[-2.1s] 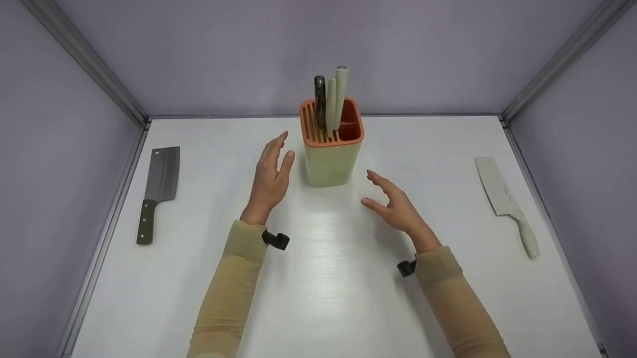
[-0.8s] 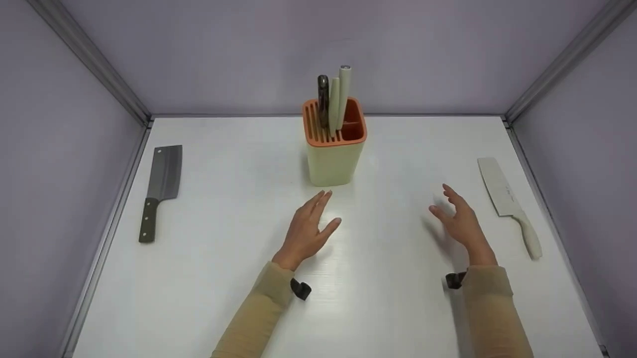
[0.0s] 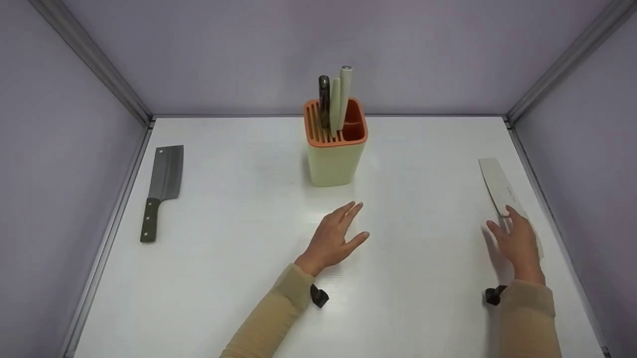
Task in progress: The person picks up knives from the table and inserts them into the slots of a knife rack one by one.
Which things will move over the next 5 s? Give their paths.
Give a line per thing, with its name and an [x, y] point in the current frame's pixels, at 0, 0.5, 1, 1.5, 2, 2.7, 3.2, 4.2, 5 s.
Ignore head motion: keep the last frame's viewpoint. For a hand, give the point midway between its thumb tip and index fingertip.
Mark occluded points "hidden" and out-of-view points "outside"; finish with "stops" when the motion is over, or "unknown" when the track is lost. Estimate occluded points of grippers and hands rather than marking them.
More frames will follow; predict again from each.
cream-white kitchen knife: [507, 202] [510, 202] [503, 203] [488, 202] [467, 198] [450, 192] [434, 191] [392, 190] [369, 188]
left hand: [365, 216] [368, 219] [372, 220] [372, 221] [371, 221] [372, 216] [370, 203] [377, 180] [373, 171]
right hand: [497, 211] [520, 221] [510, 225] [490, 223] [457, 219] [439, 213] [414, 209] [388, 189] [365, 188]

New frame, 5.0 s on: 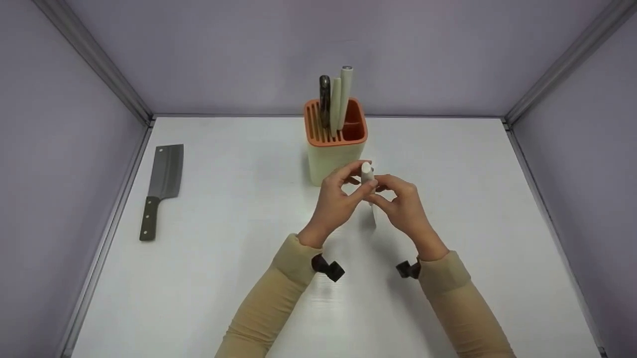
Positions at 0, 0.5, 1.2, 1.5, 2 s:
cream-white kitchen knife: [369, 187] [362, 187] [341, 188] [326, 184] [309, 163]
left hand: [373, 171] [368, 167] [350, 162] [337, 158] [318, 145]
right hand: [365, 188] [359, 185] [345, 188] [345, 187] [351, 176]

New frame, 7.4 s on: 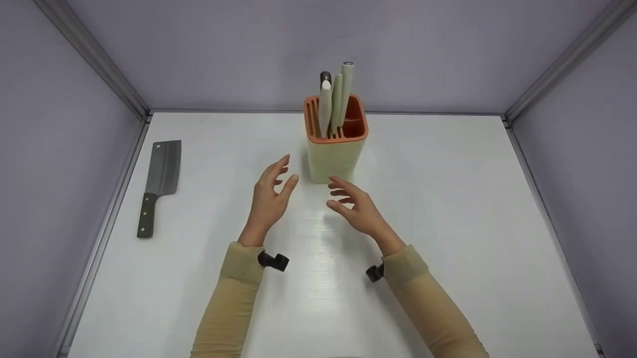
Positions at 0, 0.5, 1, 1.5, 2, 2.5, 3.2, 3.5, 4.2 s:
steel cleaver with dark handle: [159, 183] [159, 183] [159, 183] [159, 183] [159, 183] [164, 183] [182, 184] [183, 183] [200, 187]
left hand: [296, 164] [266, 185] [208, 191] [171, 201] [171, 209] [194, 206] [222, 204] [214, 199] [238, 193]
right hand: [329, 188] [323, 194] [314, 197] [306, 201] [299, 207] [298, 210] [294, 215] stops

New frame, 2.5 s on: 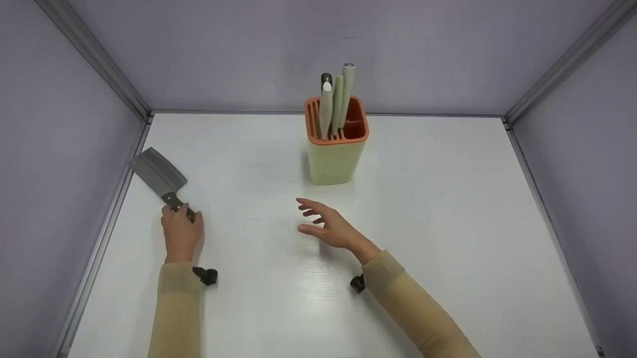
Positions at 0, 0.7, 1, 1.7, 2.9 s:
steel cleaver with dark handle: [165, 184] [183, 185] [184, 184] [200, 188] [281, 186]
left hand: [195, 207] [223, 205] [215, 199] [238, 193] [295, 185]
right hand: [298, 211] [294, 216] [291, 217] [293, 212] [301, 177]

